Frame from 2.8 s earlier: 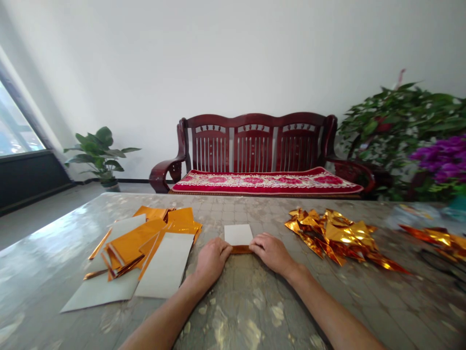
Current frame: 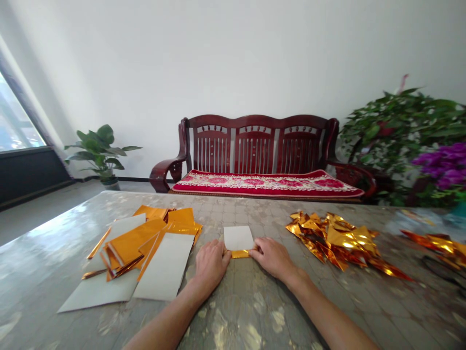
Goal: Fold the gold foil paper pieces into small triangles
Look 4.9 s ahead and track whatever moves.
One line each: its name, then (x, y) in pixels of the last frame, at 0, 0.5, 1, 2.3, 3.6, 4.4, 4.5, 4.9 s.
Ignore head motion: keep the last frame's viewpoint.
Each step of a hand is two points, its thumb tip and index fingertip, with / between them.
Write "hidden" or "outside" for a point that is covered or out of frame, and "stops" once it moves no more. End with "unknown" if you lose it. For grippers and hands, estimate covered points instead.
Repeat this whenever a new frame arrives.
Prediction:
gold foil sheet with white back: (239, 242) (238, 242) (238, 241) (226, 245) (239, 238) (238, 246) stops
left hand: (227, 251)/(223, 257) (227, 250)/(224, 255) (237, 260)/(242, 261) (241, 268)/(240, 270) (237, 253)/(241, 247) (232, 253)/(234, 257) (231, 253)/(232, 258) (230, 253)/(231, 254)
right hand: (251, 251)/(256, 254) (251, 250)/(256, 253) (252, 248)/(257, 243) (260, 242)/(262, 249) (253, 247)/(245, 244) (249, 251)/(248, 256) stops

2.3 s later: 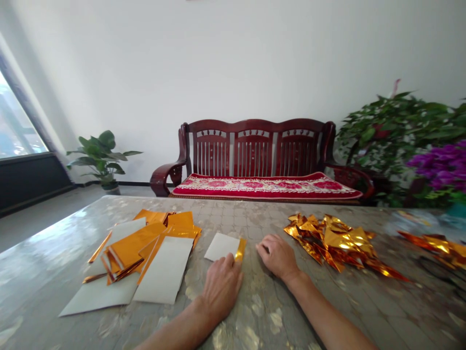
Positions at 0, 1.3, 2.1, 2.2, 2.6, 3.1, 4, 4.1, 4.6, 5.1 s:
gold foil sheet with white back: (225, 248) (238, 240) (236, 248) stops
left hand: (240, 271)/(239, 272) (235, 255)/(239, 249) (231, 256)/(232, 259) (230, 256)/(230, 261) (229, 255)/(229, 257) (229, 257)/(230, 258) (233, 271)/(242, 259) (233, 271)/(242, 259) (226, 275)/(231, 268) (223, 275)/(227, 271)
right hand: (259, 244)/(260, 251) (251, 248)/(243, 247) (247, 253)/(247, 258) (247, 253)/(247, 257) (247, 253)/(247, 255) (249, 253)/(250, 253) (244, 260)/(240, 262) (245, 261)/(237, 261) (257, 259)/(249, 263) (256, 258)/(254, 261)

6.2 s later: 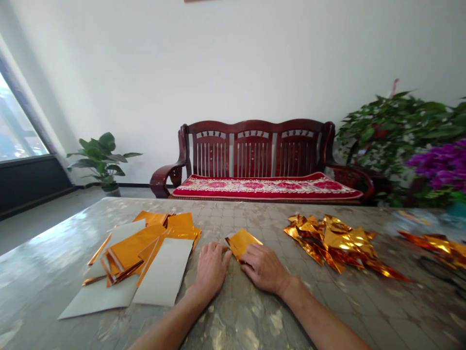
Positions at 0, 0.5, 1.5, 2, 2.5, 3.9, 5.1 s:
left hand: (228, 251)/(227, 251) (229, 253)/(231, 255) (229, 251)/(229, 254) (231, 256)/(229, 263) (228, 254)/(227, 260) (227, 253)/(222, 256) (233, 269)/(236, 266)
right hand: (243, 265)/(243, 265) (238, 272)/(235, 268) (250, 251)/(247, 254) (247, 257)/(247, 261) (248, 254)/(250, 259) (248, 252)/(248, 253) (250, 251)/(250, 242)

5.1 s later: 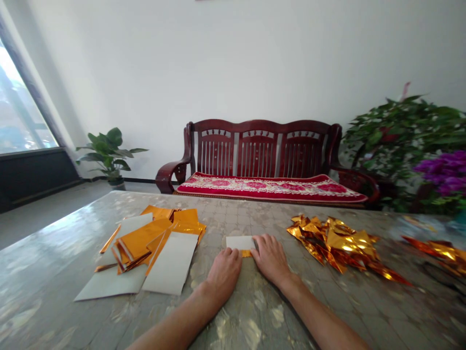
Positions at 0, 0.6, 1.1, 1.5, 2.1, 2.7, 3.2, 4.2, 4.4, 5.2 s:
gold foil sheet with white back: (241, 246) (239, 246) (238, 246) (240, 246) (240, 245) (243, 247) (243, 250) (242, 251) (240, 252) (237, 256)
left hand: (237, 264)/(239, 261) (237, 267)/(240, 263) (232, 266)/(237, 258) (231, 266)/(234, 260) (227, 263)/(228, 258) (223, 255)/(228, 249) (237, 253)/(237, 248) (231, 255)/(235, 256) (227, 252)/(232, 252) (220, 249)/(225, 242)
right hand: (253, 248)/(253, 239) (251, 248)/(250, 233) (240, 242)/(249, 228) (248, 240)/(256, 229) (251, 240)/(260, 229) (261, 234)/(255, 234) (253, 240)/(251, 246) (251, 244)/(249, 252) (247, 256)/(244, 253) (241, 257)/(234, 251)

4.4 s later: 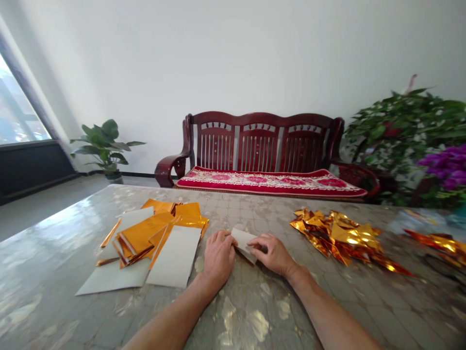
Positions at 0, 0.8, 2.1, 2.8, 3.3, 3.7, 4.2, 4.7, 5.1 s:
gold foil sheet with white back: (245, 246) (241, 249) (245, 252) (246, 257) (243, 255) (246, 256) (245, 250) stops
left hand: (231, 246)/(236, 245) (224, 243)/(229, 236) (245, 263)/(244, 253) (240, 255)/(241, 256) (238, 258)/(239, 260) (235, 257)/(238, 259) (238, 257)/(239, 259) (236, 246)/(233, 255) (233, 247)/(231, 252)
right hand: (252, 249)/(248, 246) (246, 251)/(238, 244) (252, 247)/(243, 240) (251, 247)/(244, 248) (250, 247)/(247, 249) (254, 263)/(245, 248) (251, 256)/(247, 249) (252, 241)/(251, 247) (250, 240)/(250, 244)

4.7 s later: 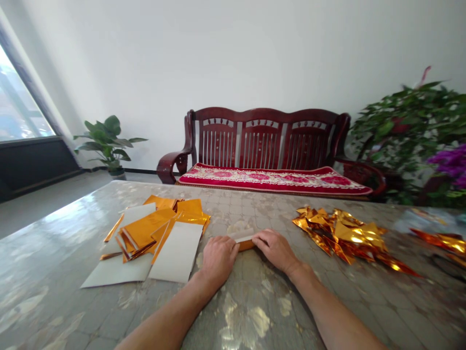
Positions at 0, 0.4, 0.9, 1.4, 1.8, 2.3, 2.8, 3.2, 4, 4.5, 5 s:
left hand: (237, 243)/(235, 252) (234, 244)/(232, 248) (231, 242)/(228, 245) (231, 241)/(227, 244) (230, 242)/(227, 244) (230, 240)/(226, 243) (229, 241)/(226, 243) (229, 241)/(226, 245) (231, 243)/(234, 234) (240, 255)/(249, 253) (254, 270)/(258, 260)
right hand: (254, 238)/(253, 244) (252, 237)/(252, 241) (252, 237)/(252, 239) (251, 238)/(252, 238) (251, 238)/(253, 238) (252, 238)/(252, 238) (255, 237)/(251, 235) (257, 237)/(251, 231) (257, 239)/(251, 237) (258, 239)/(254, 240) (251, 239)/(256, 237)

